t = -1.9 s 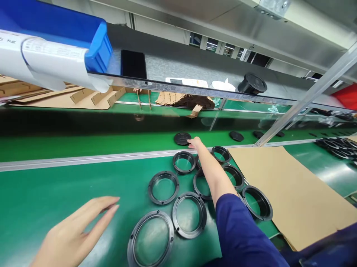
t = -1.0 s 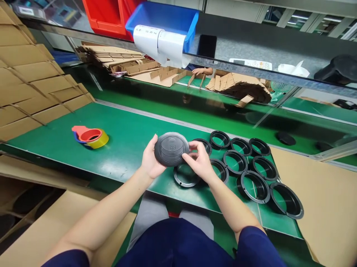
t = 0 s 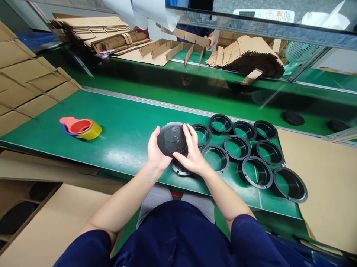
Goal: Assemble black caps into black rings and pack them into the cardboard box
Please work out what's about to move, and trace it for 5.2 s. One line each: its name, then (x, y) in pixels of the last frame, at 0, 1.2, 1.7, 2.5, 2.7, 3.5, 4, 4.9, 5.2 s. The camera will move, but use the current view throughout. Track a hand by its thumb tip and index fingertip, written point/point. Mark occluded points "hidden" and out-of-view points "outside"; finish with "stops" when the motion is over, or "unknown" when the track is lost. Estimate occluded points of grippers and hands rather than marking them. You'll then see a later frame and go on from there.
round black vent cap: (173, 140) (174, 144) (167, 141) (173, 148) (173, 148) (170, 146) (170, 148) (165, 143) (175, 148)
left hand: (160, 128)/(176, 128) (163, 129)/(177, 131) (156, 128)/(172, 128) (164, 132)/(180, 136) (163, 131)/(178, 134) (158, 132)/(174, 131) (160, 131)/(177, 133) (155, 130)/(170, 130) (164, 129)/(179, 134)
right hand: (171, 154)/(184, 126) (197, 136)/(184, 136) (167, 167)/(167, 144) (195, 143)/(179, 142) (199, 143)/(181, 136) (189, 144)/(179, 137) (206, 134)/(187, 135) (170, 164)/(169, 143) (170, 168)/(177, 133)

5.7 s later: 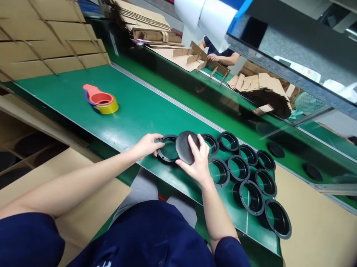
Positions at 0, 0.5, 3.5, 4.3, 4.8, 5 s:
round black vent cap: (187, 148) (163, 147) hidden hidden hidden hidden
black flanged ring: (168, 148) (160, 152) hidden hidden hidden hidden
round black vent cap: (276, 150) (276, 150) (276, 150) (264, 139) (275, 118) (253, 125)
left hand: (167, 146)/(168, 143) (144, 138)/(145, 135) unknown
right hand: (174, 161)/(188, 137) (153, 164)/(163, 140) (152, 159)/(153, 151) (276, 141)/(277, 144) (284, 123)/(284, 133) (274, 139)/(266, 144)

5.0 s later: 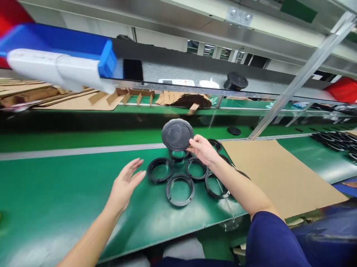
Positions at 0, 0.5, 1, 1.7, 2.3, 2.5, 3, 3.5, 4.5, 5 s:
round black vent cap: (177, 135) (90, 211) (143, 188) (157, 176) (151, 181) (116, 207) (102, 211) (130, 190) (106, 201) hidden
black flanged ring: (160, 171) (160, 171) (160, 171) (160, 171) (138, 185) (119, 203) (117, 208) (133, 195) (118, 199) hidden
left hand: (145, 172)/(140, 160) (84, 184)/(111, 174) (126, 171)/(146, 169) (142, 163)/(158, 165) (132, 186)/(135, 179) (109, 202)/(110, 195) (81, 211)/(86, 198) (138, 185)/(137, 171) (122, 213)/(115, 177) unknown
right hand: (190, 140)/(195, 143) (135, 188)/(138, 181) (159, 180)/(146, 178) (144, 206)/(151, 167) (148, 199)/(155, 165) (120, 229)/(125, 185) (105, 224)/(117, 184) (154, 190)/(147, 174) (162, 179)/(151, 182) (130, 213)/(128, 215)

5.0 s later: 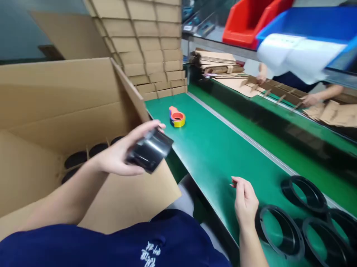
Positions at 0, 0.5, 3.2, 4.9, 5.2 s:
round black vent cap: (144, 145) (121, 145) hidden hidden hidden
black flanged ring: (153, 150) (124, 146) hidden hidden hidden
left hand: (152, 171)/(163, 125) (128, 155)/(124, 135) unknown
right hand: (240, 183)/(232, 180) (188, 182)/(192, 164) unknown

